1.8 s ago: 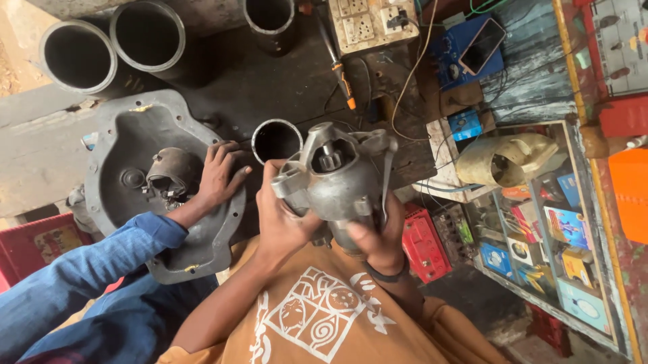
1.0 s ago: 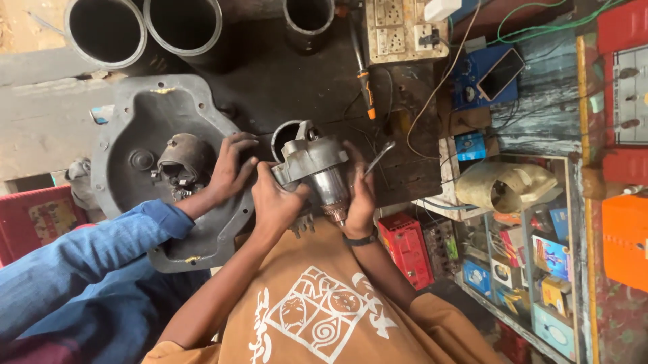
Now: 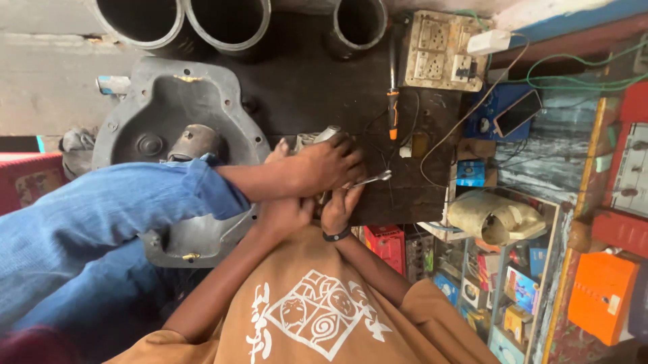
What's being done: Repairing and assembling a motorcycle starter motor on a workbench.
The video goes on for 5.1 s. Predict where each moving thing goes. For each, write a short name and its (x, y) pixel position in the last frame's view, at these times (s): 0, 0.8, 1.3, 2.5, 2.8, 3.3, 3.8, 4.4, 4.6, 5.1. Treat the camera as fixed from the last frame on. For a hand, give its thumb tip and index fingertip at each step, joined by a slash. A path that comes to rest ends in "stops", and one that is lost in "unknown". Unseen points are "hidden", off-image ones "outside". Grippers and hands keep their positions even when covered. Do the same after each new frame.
metal starter motor: (314, 147) (327, 177) (328, 175) (336, 188) (334, 181) (325, 167) (275, 171) (282, 174) (281, 171) (280, 165)
small steel wrench: (369, 180) (381, 172) (343, 211) (383, 184) (409, 168) (329, 94) (301, 109) (259, 143) (246, 153) (219, 175)
left hand: (314, 196)/(316, 159) (330, 193)/(299, 158) (332, 193)/(293, 156) (340, 212)/(320, 154) (344, 203)/(309, 152) (338, 186)/(298, 146) (315, 160)/(291, 133) (322, 158)/(302, 129) stops
right hand: (342, 182)/(354, 162) (375, 173)/(362, 157) (344, 217)/(345, 232) (384, 194)/(377, 202) (413, 175)/(410, 170) (336, 100)/(337, 115) (299, 102)/(295, 97) (242, 166)/(239, 161) (240, 165)/(236, 164) (226, 180)/(225, 168)

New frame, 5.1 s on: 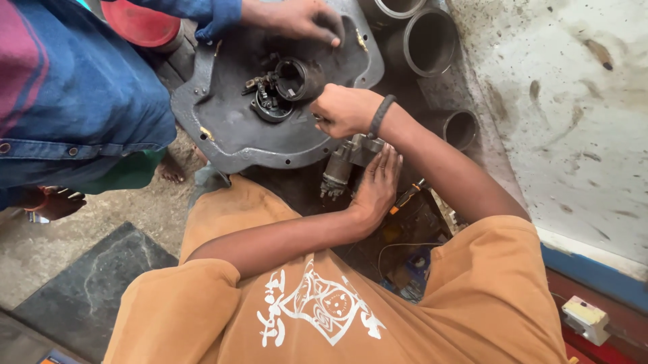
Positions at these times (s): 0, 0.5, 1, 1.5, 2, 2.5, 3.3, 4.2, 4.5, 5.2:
metal starter motor: (350, 158) (346, 162) (342, 163) (342, 166) (337, 166) (344, 159) (342, 165) (361, 155) (352, 159) (347, 163)
small steel wrench: (319, 118) (316, 123) (312, 127) (310, 131) (319, 143) (332, 135) (326, 148) (380, 117) (348, 118) (329, 120)
left hand: (386, 185)/(397, 155) (372, 212)/(393, 160) (368, 214)/(403, 165) (368, 212)/(399, 165) (362, 209)/(402, 165) (360, 213)/(401, 172) (364, 214)/(406, 173) stops
right hand: (320, 128)/(328, 119) (318, 135)/(320, 133) (326, 138)/(327, 138) (322, 139)/(325, 133) (327, 149)/(324, 144) (330, 134)/(325, 133) (338, 146)/(327, 141) (378, 117)/(374, 115) (350, 125)/(352, 116) (339, 129)/(334, 121)

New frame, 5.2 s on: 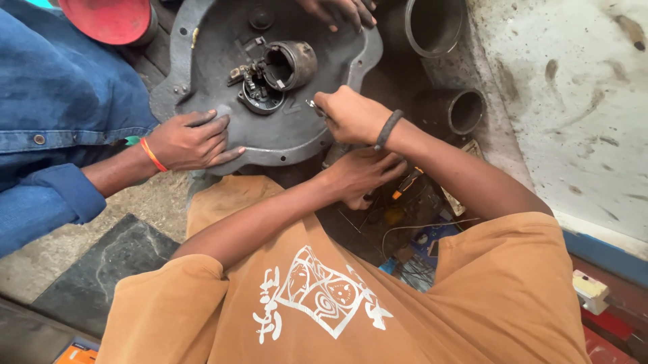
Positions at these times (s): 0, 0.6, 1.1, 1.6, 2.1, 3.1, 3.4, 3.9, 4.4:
metal starter motor: (339, 154) (372, 141) (362, 146) (364, 143) (386, 134) (388, 136) (384, 133) (399, 140) (389, 147)
small steel wrench: (318, 109) (306, 121) (298, 122) (306, 135) (318, 136) (347, 137) (343, 143) hidden hidden
left hand: (358, 205)/(404, 162) (368, 199)/(403, 163) (373, 176)/(394, 164) (370, 178)/(395, 164) (370, 202)/(405, 150) (376, 203)/(405, 156) (370, 202)/(387, 169) (383, 206)/(418, 175) (358, 170)/(348, 155)
right hand: (329, 119)/(324, 110) (317, 131)/(320, 128) (313, 130)/(314, 127) (327, 145)/(320, 137) (316, 146)/(340, 141) (336, 153)/(353, 143) (335, 160)/(351, 146) (330, 149)/(348, 151) (334, 130)/(348, 142)

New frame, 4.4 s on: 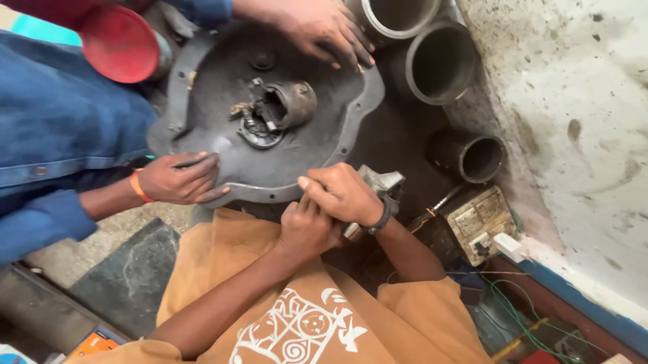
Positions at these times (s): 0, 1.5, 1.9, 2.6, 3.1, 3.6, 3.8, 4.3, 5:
metal starter motor: (375, 192) (370, 194) (366, 210) (366, 208) (367, 211) (371, 208) stops
small steel wrench: hidden (351, 241) (340, 195) (324, 131) (326, 134) (347, 153) (336, 153) (348, 152) (340, 165)
left hand: (340, 212)/(330, 195) (337, 183)/(329, 142) (343, 199)/(326, 142) (349, 194)/(328, 143) (351, 191)/(327, 145) (351, 193)/(325, 142) (352, 188)/(329, 142) (353, 198)/(326, 143) (349, 197)/(321, 141)
right hand: (305, 177)/(323, 188) (341, 242)/(350, 240) (348, 138)/(354, 168) (307, 120)/(324, 145) (311, 126)/(323, 141) (327, 142)/(337, 158) (321, 146)/(331, 159) (330, 147)/(338, 159) (325, 163)/(343, 172)

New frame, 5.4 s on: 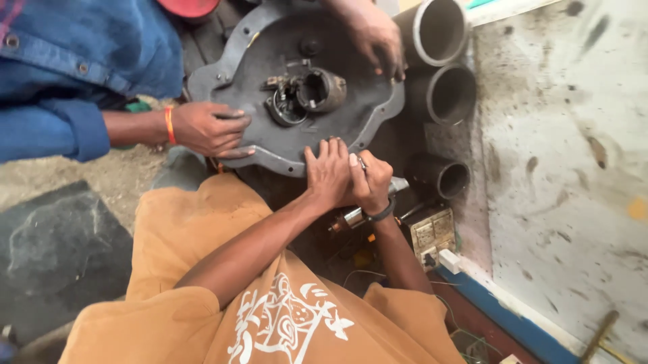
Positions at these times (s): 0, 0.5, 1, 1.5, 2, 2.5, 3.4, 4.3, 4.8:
metal starter motor: (362, 208) (371, 204) (378, 195) (376, 193) (373, 189) (365, 193) (369, 197) (366, 195) (373, 199)
small steel wrench: (362, 165) (365, 169) (365, 177) hidden hidden hidden (350, 160) (349, 165) (360, 174)
left hand: (352, 172)/(337, 138) (358, 184)/(345, 141) (359, 183)/(346, 145) (356, 180)/(347, 155) (346, 191)/(331, 173) (358, 181)/(335, 186) (351, 181)/(342, 183) (354, 176)/(339, 178) (358, 183)/(343, 184)
right hand: (350, 155)/(356, 168) (352, 171)/(366, 175) (352, 181)/(366, 181) (354, 155)/(356, 166) (354, 150)/(364, 164) (350, 152)/(361, 166) (331, 155)/(356, 168) (335, 161)/(349, 175) (346, 171)/(361, 177)

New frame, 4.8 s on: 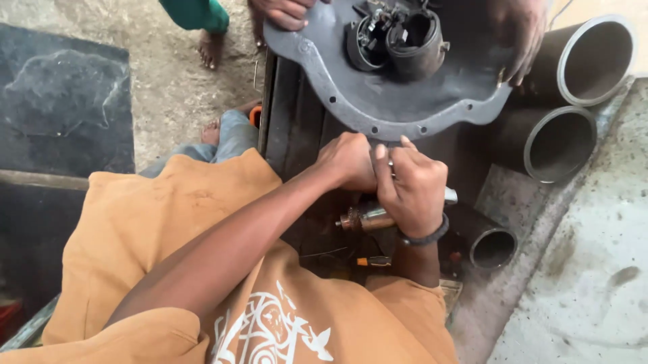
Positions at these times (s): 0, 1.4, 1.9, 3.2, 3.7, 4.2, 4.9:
metal starter motor: (383, 207) (404, 176) (398, 169) (384, 187) (381, 188) (386, 184) (400, 188)
small steel wrench: (391, 166) (418, 124) (416, 62) (446, 97) (430, 122) (430, 164) (433, 146)
left hand: (377, 179)/(358, 172) (367, 154)/(362, 150) (366, 153)/(362, 148) (366, 167)/(366, 152) (370, 172)/(364, 153) (370, 167)/(364, 149) (369, 168)/(367, 154)
right hand: (377, 152)/(390, 170) (405, 46)/(419, 86) (400, 56)/(411, 77) (423, 91)/(433, 112) (413, 112)/(417, 135) (410, 162)/(402, 150) (417, 148)/(429, 158)

